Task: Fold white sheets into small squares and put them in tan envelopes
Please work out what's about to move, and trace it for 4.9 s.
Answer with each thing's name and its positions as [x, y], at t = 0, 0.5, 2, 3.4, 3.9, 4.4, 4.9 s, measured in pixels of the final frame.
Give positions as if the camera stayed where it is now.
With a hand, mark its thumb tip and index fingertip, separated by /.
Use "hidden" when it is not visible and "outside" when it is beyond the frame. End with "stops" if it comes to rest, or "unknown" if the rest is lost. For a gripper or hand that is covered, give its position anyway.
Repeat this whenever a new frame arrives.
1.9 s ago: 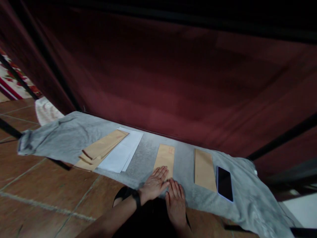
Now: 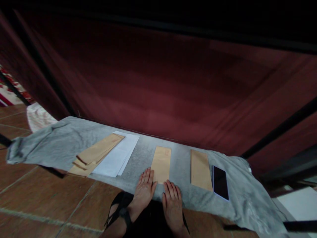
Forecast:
left hand: [156, 183]/[155, 171] [152, 176]/[151, 165] [150, 177]/[154, 169] [170, 190]/[174, 178] [167, 204]/[171, 188] stops
right hand: [165, 195]/[163, 184] [163, 188]/[162, 181] [168, 194]/[165, 183] [170, 195]/[166, 185] [169, 180]/[166, 173] [167, 167]/[167, 159] [172, 175]/[171, 166]

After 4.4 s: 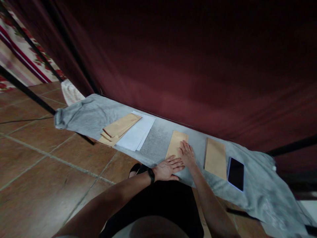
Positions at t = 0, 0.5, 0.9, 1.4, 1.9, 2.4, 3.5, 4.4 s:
left hand: [179, 181]/[186, 169] [179, 181]/[186, 169] [178, 180]/[183, 166] [175, 181]/[178, 165] [176, 182]/[178, 165] [175, 178]/[176, 163] [189, 149]/[188, 140] [187, 154]/[188, 146]
right hand: [180, 150]/[181, 143] [185, 157]/[185, 149] [181, 174]/[181, 163] [182, 176]/[181, 165] [182, 177]/[180, 166] [181, 177]/[180, 166] [183, 173]/[180, 164] [183, 174]/[180, 165]

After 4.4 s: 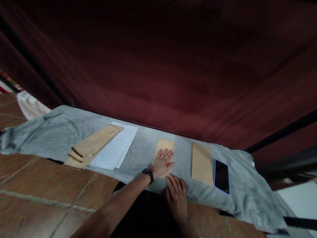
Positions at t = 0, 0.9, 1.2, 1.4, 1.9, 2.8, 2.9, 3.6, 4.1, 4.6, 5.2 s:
tan envelope: [164, 156] [164, 156] [163, 156] [165, 152] [164, 159] [185, 166] [186, 167] [201, 163] stops
left hand: [173, 164]/[174, 155] [164, 181]/[167, 174] [163, 176]/[168, 172] [164, 168]/[167, 167] [157, 170]/[154, 169] [175, 176]/[170, 169] [176, 178]/[172, 171] [183, 180]/[180, 178] [180, 182]/[178, 179] [178, 185]/[179, 181] [171, 182]/[174, 181]
right hand: [169, 189]/[166, 178] [172, 185]/[171, 175] [172, 179]/[169, 172] [172, 176]/[172, 169] [166, 177]/[166, 171] unknown

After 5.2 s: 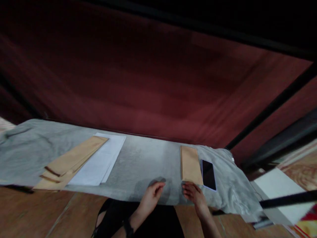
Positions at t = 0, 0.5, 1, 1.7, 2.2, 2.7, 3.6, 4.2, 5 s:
white paper sheet: [98, 162] [98, 162] [98, 161] [101, 158] [121, 158] [152, 165] [154, 168] stops
left hand: [163, 188]/[166, 187] [95, 166]/[92, 158] [108, 175]/[103, 169] [94, 164]/[97, 165] [133, 175]/[138, 172] [136, 178]/[137, 168] [149, 174]/[148, 165] [151, 161]/[150, 154] [149, 171]/[150, 162]
right hand: [188, 184]/[186, 185] [166, 189]/[164, 180] [168, 189]/[165, 179] [165, 189]/[164, 180] [144, 169]/[142, 167] unknown

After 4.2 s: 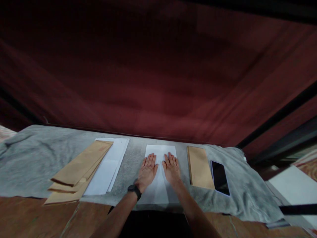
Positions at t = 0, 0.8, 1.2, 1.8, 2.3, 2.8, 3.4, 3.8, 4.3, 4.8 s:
white paper sheet: [160, 172] [160, 172] [160, 172] [159, 172] [156, 174] [159, 165] [158, 169] stops
left hand: [157, 165]/[156, 157] [155, 177]/[156, 166] [151, 209]/[158, 188] [141, 196]/[148, 191] [137, 195]/[140, 185] [139, 174]/[141, 170] [139, 176]/[139, 168] [139, 177]/[140, 171] [151, 177]/[153, 167] [150, 177]/[146, 166]
right hand: [164, 163]/[165, 156] [165, 162]/[168, 154] [163, 167]/[165, 159] [181, 193]/[174, 184] [179, 192]/[170, 183] [176, 181]/[173, 179] [176, 180]/[174, 173] [176, 180]/[173, 175] [161, 176]/[161, 167] [164, 177]/[167, 166]

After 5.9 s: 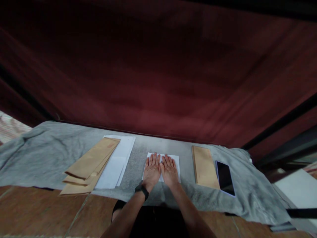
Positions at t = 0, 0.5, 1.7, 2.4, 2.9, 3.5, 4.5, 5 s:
left hand: [158, 166]/[160, 156] [160, 165]/[159, 156] [151, 168]/[146, 160] [151, 169]/[146, 160] [150, 170]/[146, 160] [149, 170]/[146, 161] [162, 173]/[160, 162] [147, 170]/[144, 161]
right hand: [163, 165]/[162, 157] [168, 165]/[171, 156] [168, 165]/[172, 156] [168, 165]/[172, 157] [168, 165]/[171, 157] [160, 169]/[161, 160] [171, 176]/[173, 166] [180, 173]/[179, 165]

